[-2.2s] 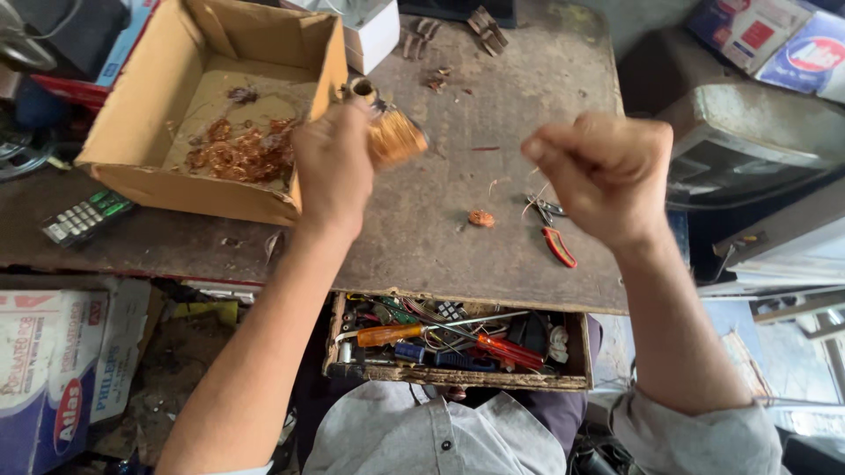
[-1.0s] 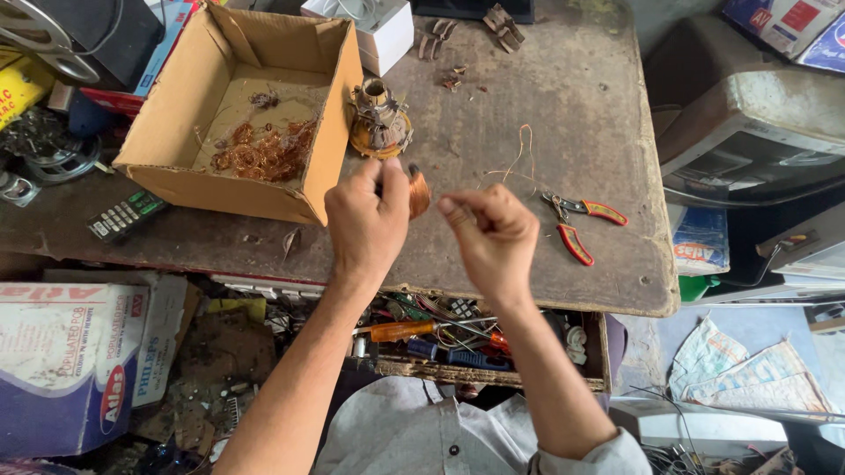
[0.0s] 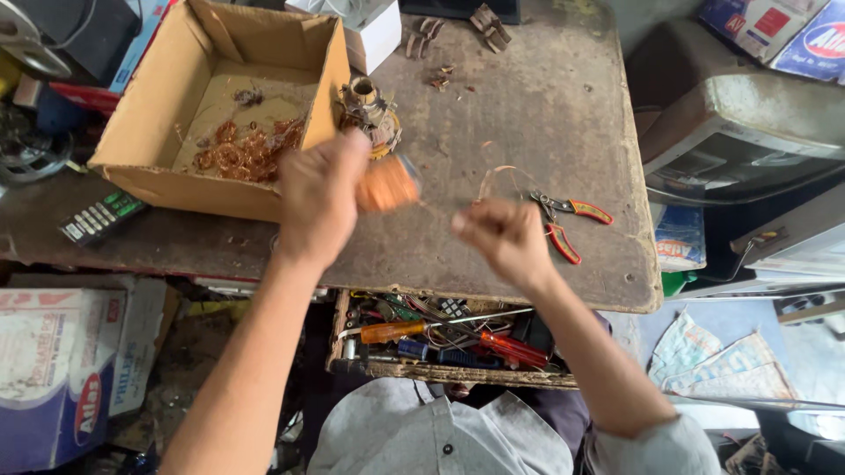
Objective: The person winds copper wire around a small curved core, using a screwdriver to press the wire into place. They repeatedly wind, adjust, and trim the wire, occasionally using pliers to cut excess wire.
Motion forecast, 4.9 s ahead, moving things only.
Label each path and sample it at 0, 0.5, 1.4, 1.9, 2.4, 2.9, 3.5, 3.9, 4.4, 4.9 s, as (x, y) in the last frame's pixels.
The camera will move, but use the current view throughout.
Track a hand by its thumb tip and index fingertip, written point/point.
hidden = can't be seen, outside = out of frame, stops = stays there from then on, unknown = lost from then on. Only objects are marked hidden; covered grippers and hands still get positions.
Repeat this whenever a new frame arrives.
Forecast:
curved core wound with copper wire: (387, 183) (375, 197) (389, 289) (394, 289) (403, 294) (386, 271) (380, 242) (392, 255) (414, 296) (416, 295)
thin copper wire strand: (437, 212) (432, 239) (422, 295) (420, 295) (442, 268) (458, 234) (497, 187) (468, 224) (428, 275) (437, 258)
left hand: (354, 151)/(348, 196) (358, 158)/(357, 197) (387, 292)/(385, 253) (392, 290)/(394, 254) (389, 293)/(388, 256) (375, 271)/(374, 243) (360, 239)/(355, 225) (374, 253)/(375, 237) (395, 290)/(403, 275) (395, 296)/(402, 282)
right hand: (457, 226)/(464, 226) (503, 178)/(523, 107) (418, 312)/(415, 292) (424, 292)/(421, 279) (429, 260)/(430, 258) (497, 224)/(501, 222) (567, 167)/(575, 172) (438, 287)/(452, 207) (425, 261)/(420, 259) (432, 261)/(430, 263)

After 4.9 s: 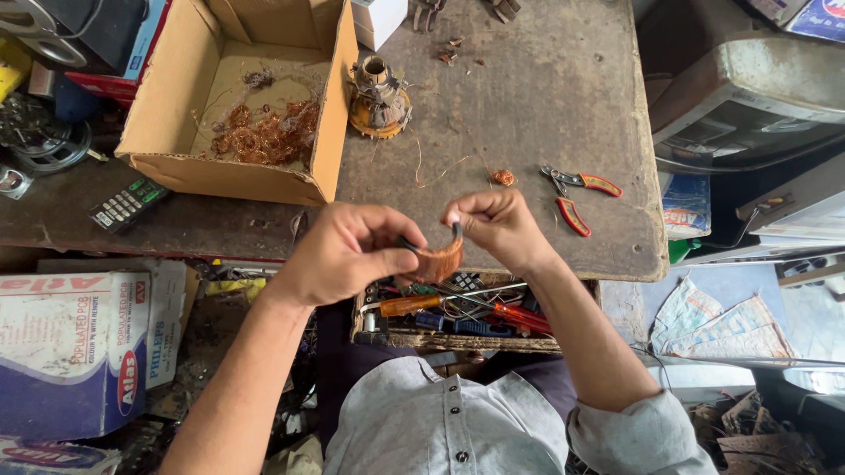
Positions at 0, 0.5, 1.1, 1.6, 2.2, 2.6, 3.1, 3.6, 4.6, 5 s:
curved core wound with copper wire: (436, 260) (460, 219) (470, 219) (478, 227) (478, 226) (469, 236) (496, 234) (434, 183) (433, 229) (451, 212)
left hand: (415, 261)/(422, 247) (442, 244)/(441, 231) (455, 239)/(443, 243) (463, 250)/(453, 253) (460, 247)/(456, 241) (443, 234)/(445, 248) (386, 186)/(377, 173) (412, 201)/(420, 204) (425, 210)/(439, 207) (422, 187)/(430, 175)
right hand: (448, 228)/(445, 229) (482, 213)/(448, 213) (484, 215)/(475, 231) (489, 222)/(473, 234) (488, 218)/(477, 233) (489, 225)/(471, 235) (519, 220)/(500, 236) (475, 227)/(463, 222) (469, 236)/(496, 168) (477, 228)/(464, 222)

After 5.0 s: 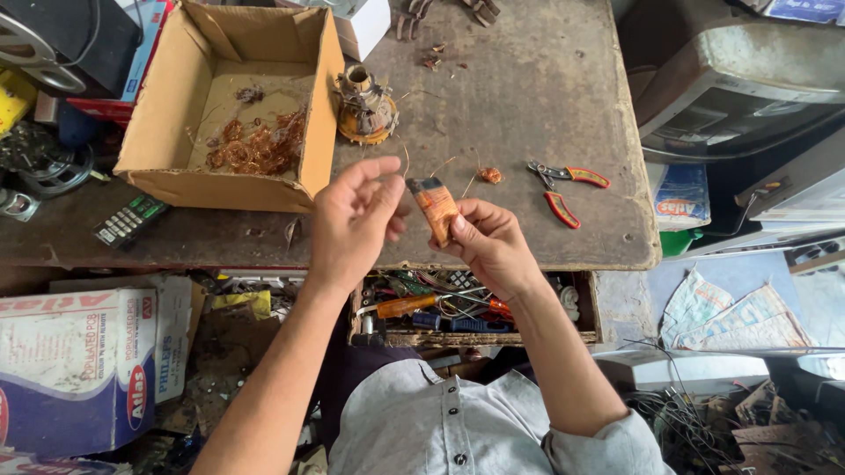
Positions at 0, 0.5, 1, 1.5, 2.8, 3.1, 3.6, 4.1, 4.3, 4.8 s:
curved core wound with copper wire: (436, 208) (445, 204) (455, 212) (473, 205) (382, 179) (349, 202) (376, 203) (403, 176) (420, 185) (415, 223)
thin copper wire strand: hidden hidden hidden hidden (458, 145) (481, 118) (516, 127) (488, 155) (476, 166) (447, 196)
left hand: (402, 184)/(410, 172) (419, 208)/(427, 187) (422, 204)/(418, 208) (392, 140)/(375, 125) (416, 188)/(393, 173) (353, 157)/(367, 167) (370, 180)/(385, 191) (424, 197)/(415, 154) (423, 196)/(428, 167) (439, 224)/(428, 192)
right hand: (462, 223)/(449, 217) (466, 214)/(451, 205) (470, 210)/(454, 205) (499, 213)/(482, 211) (524, 117)/(521, 121) (604, 21)/(601, 53) (654, 66)/(701, 89) (509, 161)/(548, 109) (443, 196)/(451, 163) (466, 191)/(474, 183)

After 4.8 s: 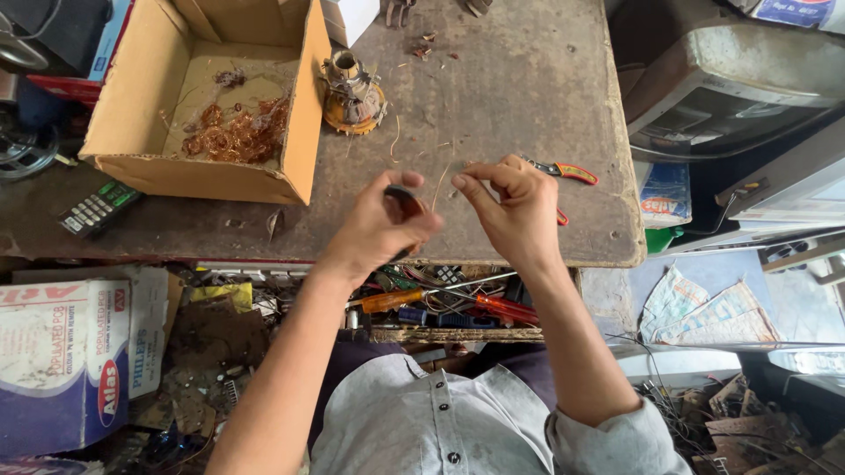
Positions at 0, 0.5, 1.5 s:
curved core wound with copper wire: (407, 215) (409, 212) (363, 186)
thin copper wire strand: (440, 187) (453, 169) (452, 165)
left hand: (432, 216)/(420, 183) (402, 193)/(418, 170) (346, 176)/(378, 184)
right hand: (460, 183)/(467, 174) (493, 157)/(502, 153) (516, 174)/(520, 173)

